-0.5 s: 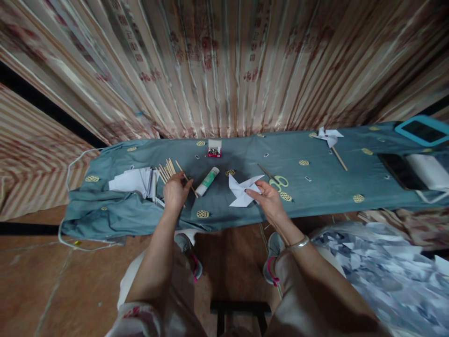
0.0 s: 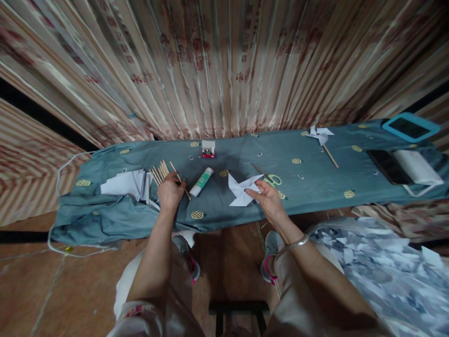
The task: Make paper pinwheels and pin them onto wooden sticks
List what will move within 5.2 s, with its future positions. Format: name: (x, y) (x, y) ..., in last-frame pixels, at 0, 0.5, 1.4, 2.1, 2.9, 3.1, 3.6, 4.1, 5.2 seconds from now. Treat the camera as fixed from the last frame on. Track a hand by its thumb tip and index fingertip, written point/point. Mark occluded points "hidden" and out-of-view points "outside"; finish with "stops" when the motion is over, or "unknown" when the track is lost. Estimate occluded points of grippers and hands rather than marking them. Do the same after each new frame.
white paper pinwheel: (243, 189) (245, 189) (233, 219) (229, 213) (229, 213) (228, 212) (229, 210) (230, 207) (230, 206)
wooden stick: (180, 181) (179, 172) (228, 223) (227, 224) (227, 225) (227, 225) (227, 228) (228, 241) (229, 243)
left hand: (183, 181)/(178, 173) (180, 178)/(179, 172) (228, 233)/(230, 234) (227, 234)/(227, 234) (226, 234)/(227, 235) (226, 234)/(227, 234) (228, 235)/(229, 235) (233, 238)/(232, 237) (235, 240)/(233, 236)
right hand: (245, 190)/(249, 184) (246, 191)/(250, 186) (242, 218)/(237, 218) (237, 212)/(233, 212) (239, 213)/(232, 211) (238, 212)/(232, 210) (233, 208)/(232, 208) (231, 207)/(230, 206) (229, 207)/(233, 203)

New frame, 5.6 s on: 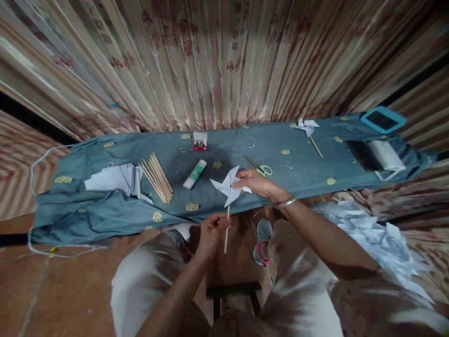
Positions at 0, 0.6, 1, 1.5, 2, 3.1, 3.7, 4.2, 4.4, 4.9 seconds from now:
white paper pinwheel: (231, 186) (238, 171) (235, 162) (234, 158) (238, 160) (238, 163) (235, 160) (235, 159) stops
wooden stick: (227, 223) (232, 204) (225, 195) (225, 188) (227, 189) (226, 191) (225, 189) stops
left hand: (234, 219)/(231, 217) (238, 201)/(234, 201) (234, 191)/(229, 191) (232, 186)/(228, 186) (235, 187)/(230, 188) (233, 189)/(230, 189) (232, 188)/(228, 188) stops
right hand: (231, 189)/(232, 184) (238, 171)/(240, 171) (245, 161)/(244, 164) (244, 159)/(245, 164) (239, 161)/(241, 161) (238, 164)/(241, 164) (239, 160)/(239, 160) (240, 159)/(240, 162) (238, 161)/(237, 162) (233, 166)/(233, 166)

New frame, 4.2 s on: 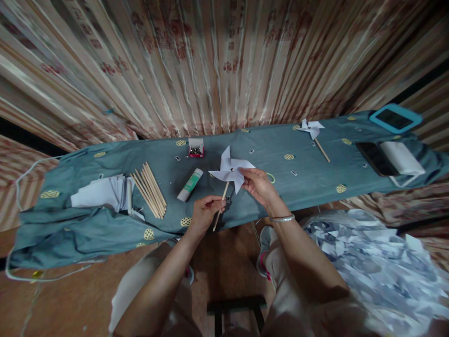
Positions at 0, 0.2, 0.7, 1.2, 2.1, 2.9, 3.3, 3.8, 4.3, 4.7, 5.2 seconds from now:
right hand: (238, 170)/(239, 172) (236, 172)/(236, 172) (230, 178)/(231, 177) (241, 168)/(241, 171) (234, 175)/(234, 178) (252, 164)/(251, 167) (243, 169)/(243, 171) (239, 173)/(241, 174) (236, 175)/(236, 175) (238, 174)/(238, 174) (230, 180)/(230, 181)

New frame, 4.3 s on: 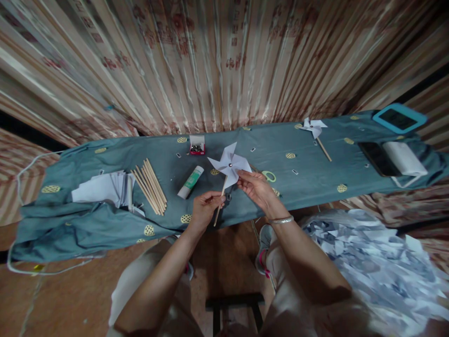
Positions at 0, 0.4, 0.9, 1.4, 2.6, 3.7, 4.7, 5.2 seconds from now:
white paper pinwheel: (230, 165) (231, 165) (232, 166) (233, 167) (230, 165) (231, 165) (220, 152) (300, 115)
wooden stick: (221, 199) (221, 199) (222, 199) (221, 199) (221, 198) (222, 198) (225, 187) (302, 139)
left hand: (229, 197)/(224, 196) (228, 197)/(224, 196) (229, 197)/(225, 196) (229, 198)/(225, 196) (228, 197)/(224, 195) (229, 197)/(224, 195) (231, 189)/(228, 186) (228, 191)/(227, 190)
right hand: (237, 173)/(237, 173) (239, 172)/(239, 172) (231, 177)/(231, 179) (247, 165)/(246, 169) (233, 175)/(233, 179) (230, 176)/(228, 182) (222, 211)/(223, 215) (301, 159)/(303, 163)

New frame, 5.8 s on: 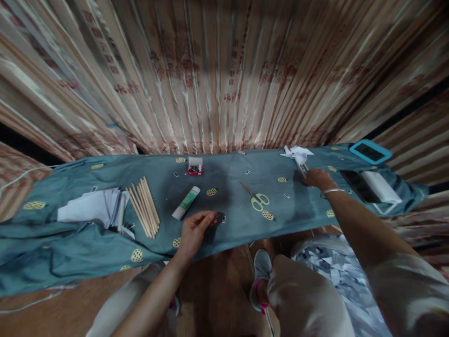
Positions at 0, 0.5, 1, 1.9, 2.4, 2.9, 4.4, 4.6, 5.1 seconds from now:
white paper square: hidden hidden hidden hidden hidden hidden (85, 209) (74, 198) (233, 217)
left hand: (217, 214)/(216, 215) (202, 218)/(201, 223) (111, 216)/(105, 209) (107, 221)/(101, 217) (93, 320)/(123, 301) (101, 260)/(114, 262) (86, 221)/(92, 217) (72, 214)/(81, 207) (226, 230)/(232, 228)
right hand: (305, 179)/(311, 175) (249, 209)/(249, 204) (230, 218)/(228, 214) (230, 217)/(229, 213) (229, 217)/(228, 213) (229, 217)/(228, 213) (230, 218)/(228, 213) (231, 217)/(229, 214) (238, 216)/(236, 202)

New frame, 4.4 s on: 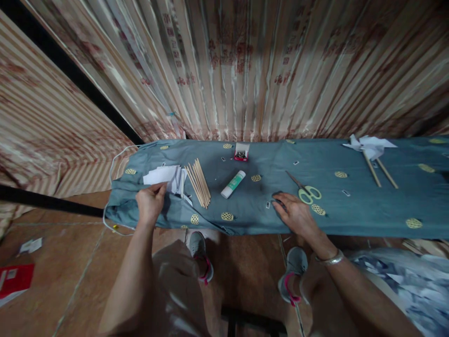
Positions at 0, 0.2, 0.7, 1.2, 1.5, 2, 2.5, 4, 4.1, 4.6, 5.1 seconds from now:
white paper square: (161, 175) (165, 163) (283, 200) (275, 195) (278, 196) (275, 209) (269, 211) (287, 213) (289, 213) (284, 198) (270, 202)
left hand: (163, 184)/(164, 183) (165, 174)/(167, 170) (276, 209)/(281, 209) (267, 196)/(264, 194) (271, 195)/(271, 197) (275, 200)/(275, 205) (267, 201)/(269, 206) (272, 203)/(270, 205) (271, 203)/(268, 205) (274, 196)/(267, 199) (264, 204)/(256, 195)
right hand: (274, 202)/(271, 198) (277, 202)/(272, 199) (289, 199)/(286, 187) (288, 195)/(283, 197) (285, 196)/(287, 179) (283, 202)/(279, 203) (284, 200)/(280, 202) (291, 193)/(289, 197) (294, 192)/(291, 196) (299, 184)/(293, 179) (288, 214)/(281, 213)

